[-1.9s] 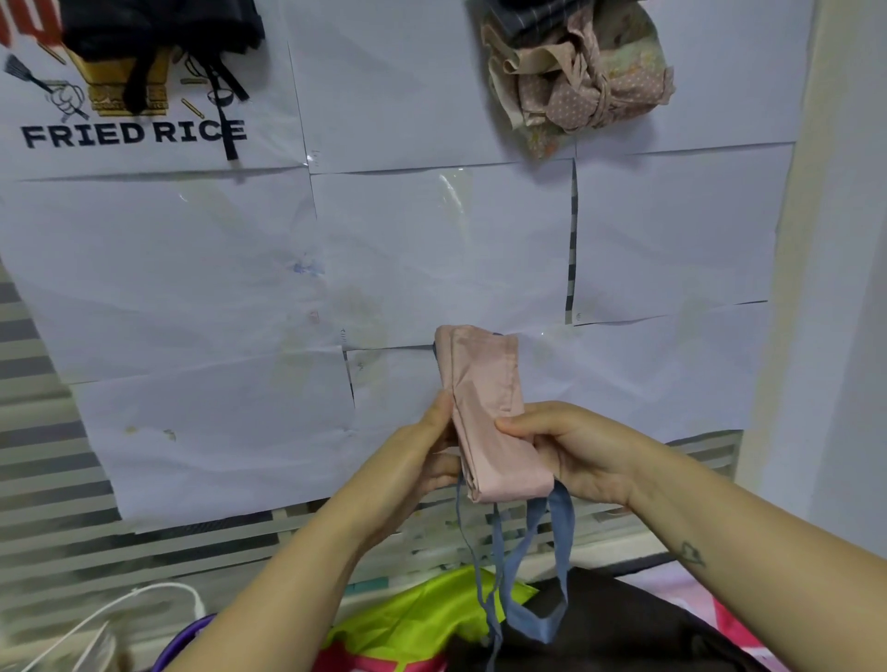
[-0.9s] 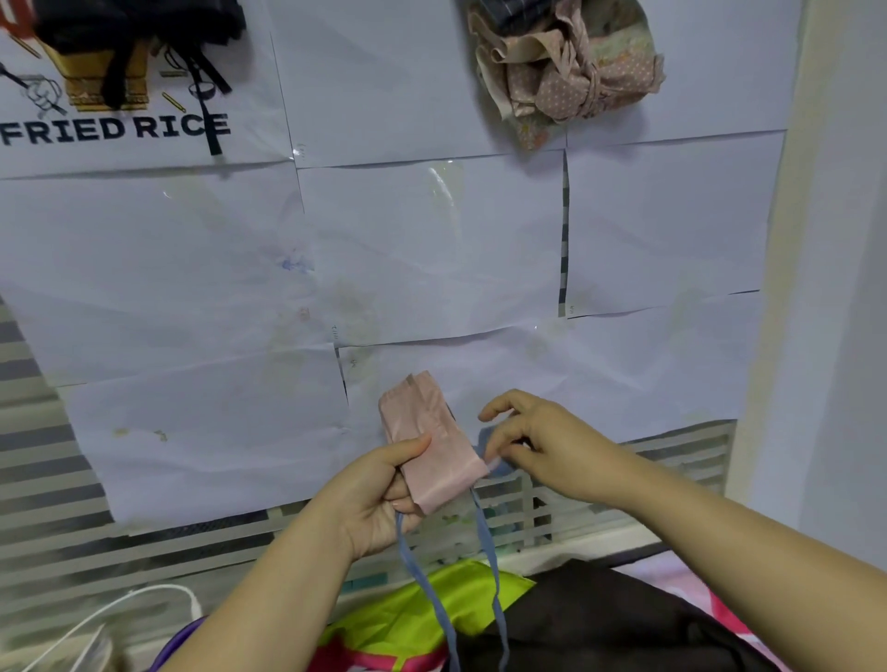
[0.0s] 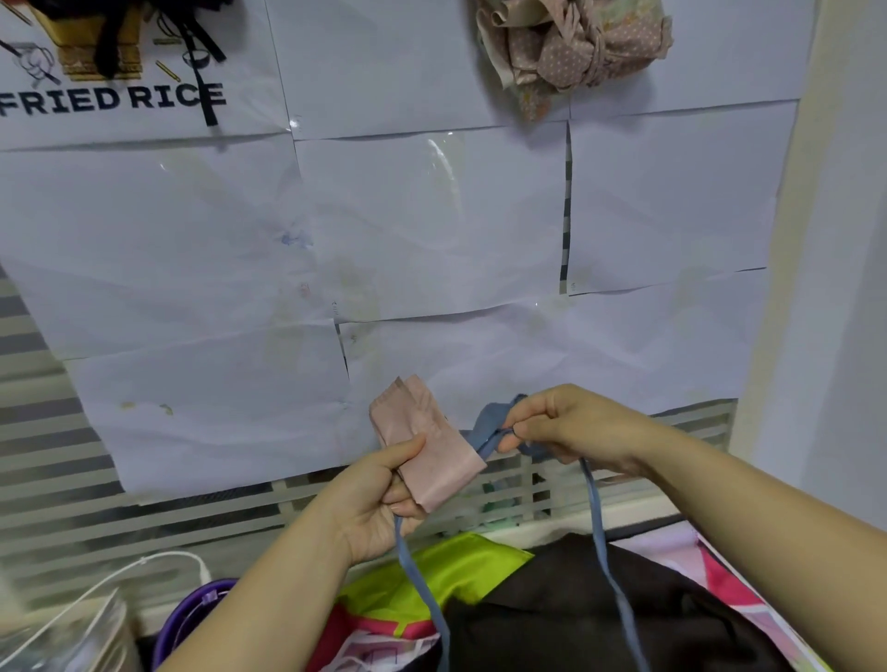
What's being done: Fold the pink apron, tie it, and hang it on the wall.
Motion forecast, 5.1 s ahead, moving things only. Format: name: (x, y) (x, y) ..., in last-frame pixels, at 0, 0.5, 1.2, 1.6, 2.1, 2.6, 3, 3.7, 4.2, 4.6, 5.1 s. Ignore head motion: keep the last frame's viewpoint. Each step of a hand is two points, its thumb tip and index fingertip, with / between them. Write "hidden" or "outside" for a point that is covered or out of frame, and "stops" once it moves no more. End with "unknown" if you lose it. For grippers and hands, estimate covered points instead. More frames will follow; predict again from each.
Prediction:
pink apron with blue straps: (427, 443) (425, 450) (477, 663) outside outside outside outside outside outside outside outside
left hand: (430, 442)/(435, 459) (426, 452)/(432, 467) (481, 659)/outside outside outside (511, 573)/(520, 570) outside outside outside outside outside
right hand: (514, 431)/(498, 440) (513, 445)/(502, 443) (493, 667)/(471, 639) outside outside outside outside outside (422, 634)/(410, 619) outside outside

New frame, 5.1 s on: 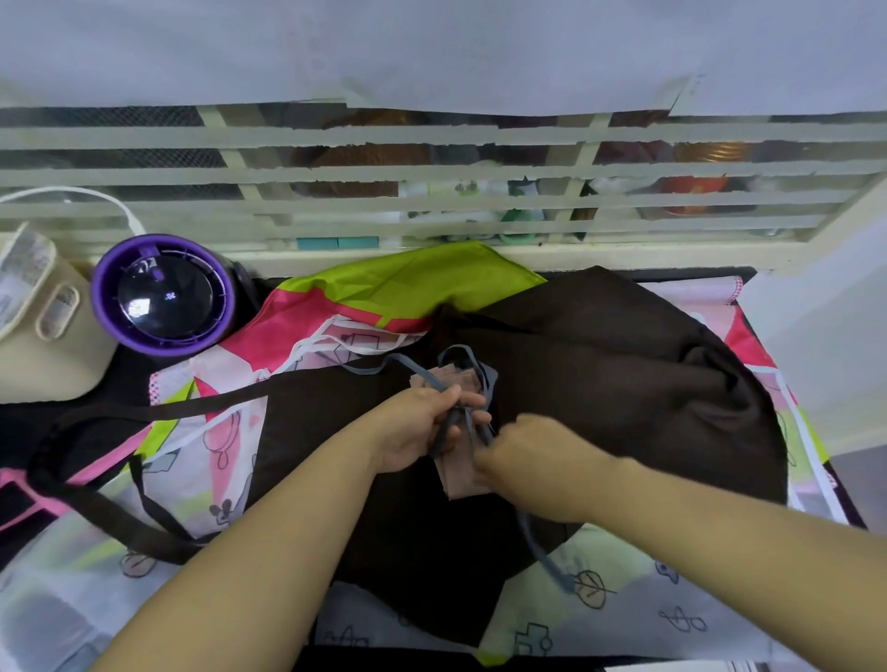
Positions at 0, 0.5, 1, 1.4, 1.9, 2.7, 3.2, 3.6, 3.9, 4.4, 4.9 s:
left hand: (458, 387)/(483, 407) (485, 413)/(492, 418) (444, 410)/(462, 408) (410, 411)/(422, 429) (455, 382)/(465, 398) (475, 414)/(474, 404) (464, 401)/(469, 435) (455, 395)/(474, 412) (442, 397)/(460, 408) (449, 409)/(471, 408) (464, 453)/(465, 396)
right hand: (500, 497)/(507, 483) (472, 392)/(466, 411) (521, 390)/(516, 397) (557, 397)/(550, 392) (503, 373)/(489, 379) (470, 370)/(475, 406) (503, 400)/(485, 397) (513, 500)/(509, 493) (525, 506)/(528, 512) (447, 409)/(462, 408) (463, 410)/(468, 412)

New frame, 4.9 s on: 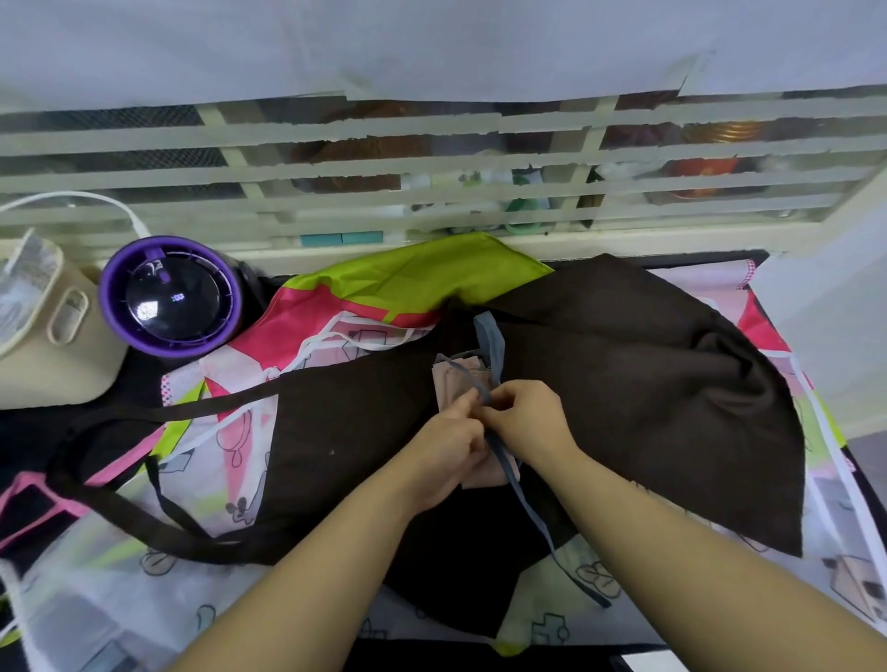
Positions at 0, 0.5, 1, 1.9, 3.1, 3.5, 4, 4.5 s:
pink apron with blue straps: (471, 418) (472, 423) (472, 420) (458, 416) (376, 124) hidden hidden hidden
left hand: (475, 446)/(474, 390) (472, 413)/(470, 394) (454, 410)/(441, 418) (429, 399)/(420, 396) (342, 108)/(336, 55) unknown
right hand: (473, 403)/(478, 405) (477, 411)/(480, 404) (508, 407)/(514, 401) (562, 382)/(567, 372) outside unknown

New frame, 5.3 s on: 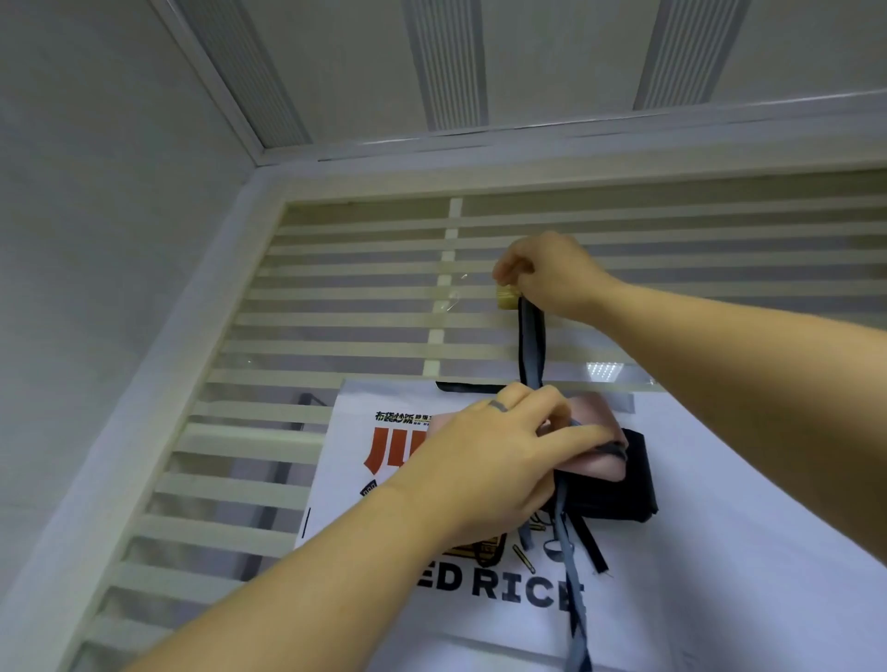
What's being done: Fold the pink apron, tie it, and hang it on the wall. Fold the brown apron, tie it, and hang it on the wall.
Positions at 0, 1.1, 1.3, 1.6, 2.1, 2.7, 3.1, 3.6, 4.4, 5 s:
pink apron with blue straps: (534, 441) (512, 469) (531, 477) (594, 485) hidden hidden hidden hidden hidden hidden
left hand: (543, 455)/(598, 424) (486, 534)/(575, 478) (461, 658)/(557, 550) outside/(533, 645) unknown
right hand: (533, 271)/(501, 273) (530, 407)/(504, 391) (555, 490)/(525, 426) (603, 512)/(549, 464) unknown

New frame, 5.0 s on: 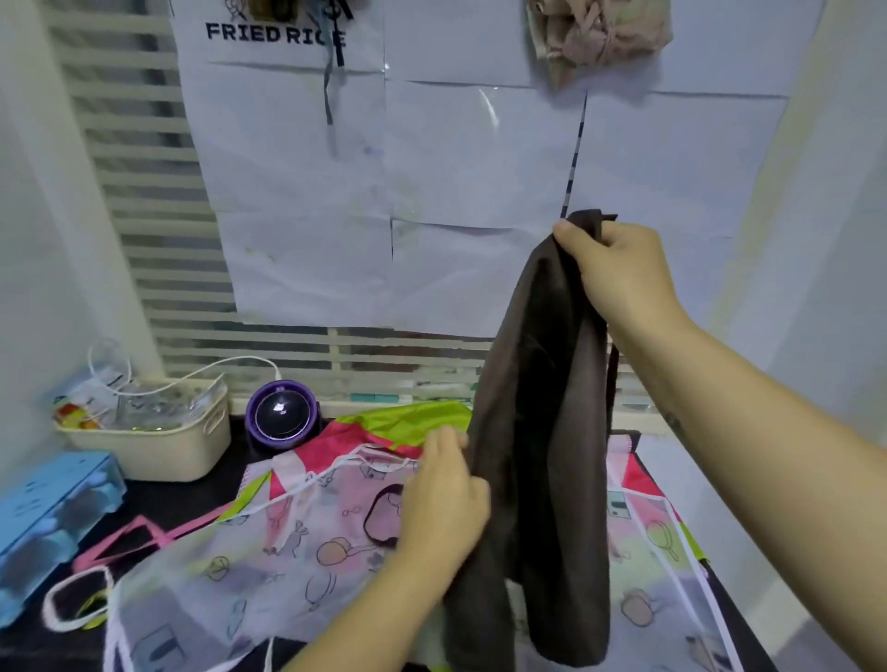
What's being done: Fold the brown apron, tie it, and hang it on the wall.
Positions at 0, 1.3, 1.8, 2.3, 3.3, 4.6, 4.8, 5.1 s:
brown apron: (541, 450) (454, 593) (444, 590) (440, 566) (565, 465) (488, 443) (505, 459) (486, 452)
left hand: (470, 472)/(466, 446) (368, 536)/(360, 493) (344, 442)/(343, 445) (344, 405)/(339, 399) (434, 435)/(444, 419) (312, 311)/(323, 313) (354, 357)/(345, 331) (333, 343)/(321, 339)
right hand: (559, 218)/(562, 253) (533, 529)/(529, 510) (510, 530)/(512, 522) (534, 490)/(547, 480) (508, 287)/(565, 292) (628, 345)/(677, 333) (626, 370)/(664, 356) (616, 350)/(615, 358)

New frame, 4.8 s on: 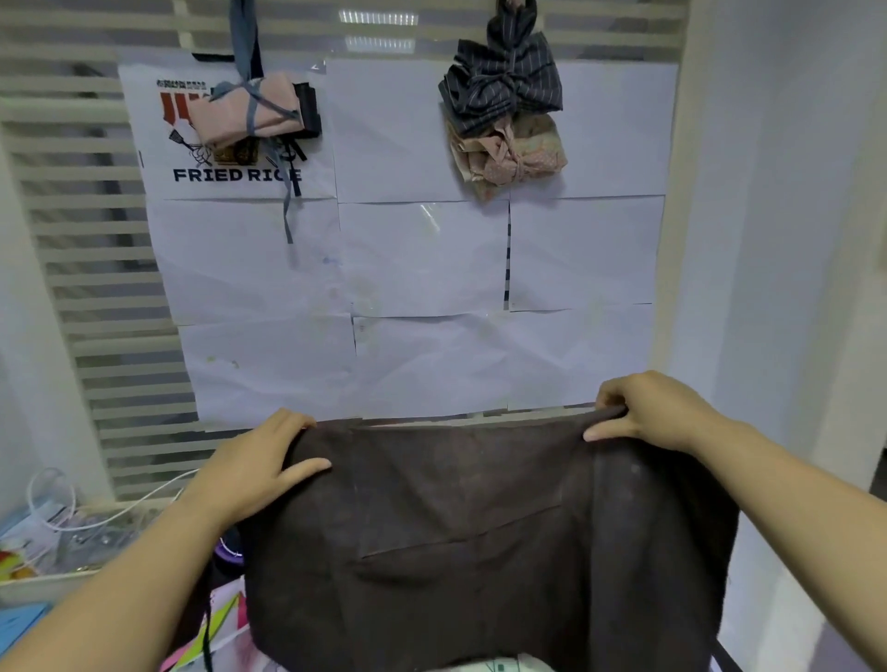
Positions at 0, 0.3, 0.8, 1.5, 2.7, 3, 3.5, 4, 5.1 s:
brown apron: (485, 540) (466, 536) (462, 511) (450, 435) (469, 649) (470, 650) (479, 666) (480, 658) (465, 599)
left hand: (327, 458)/(317, 433) (306, 446)/(293, 443) (290, 433)/(296, 435) (278, 377)/(295, 367) outside outside outside (429, 551)/(405, 557) (430, 513)/(435, 485)
right hand: (579, 438)/(609, 421) (567, 420)/(568, 428) (593, 418)/(605, 425) (603, 360)/(589, 357) (581, 671)/(588, 635) (576, 658)/outside outside (517, 562)/(534, 547) (496, 501)/(488, 494)

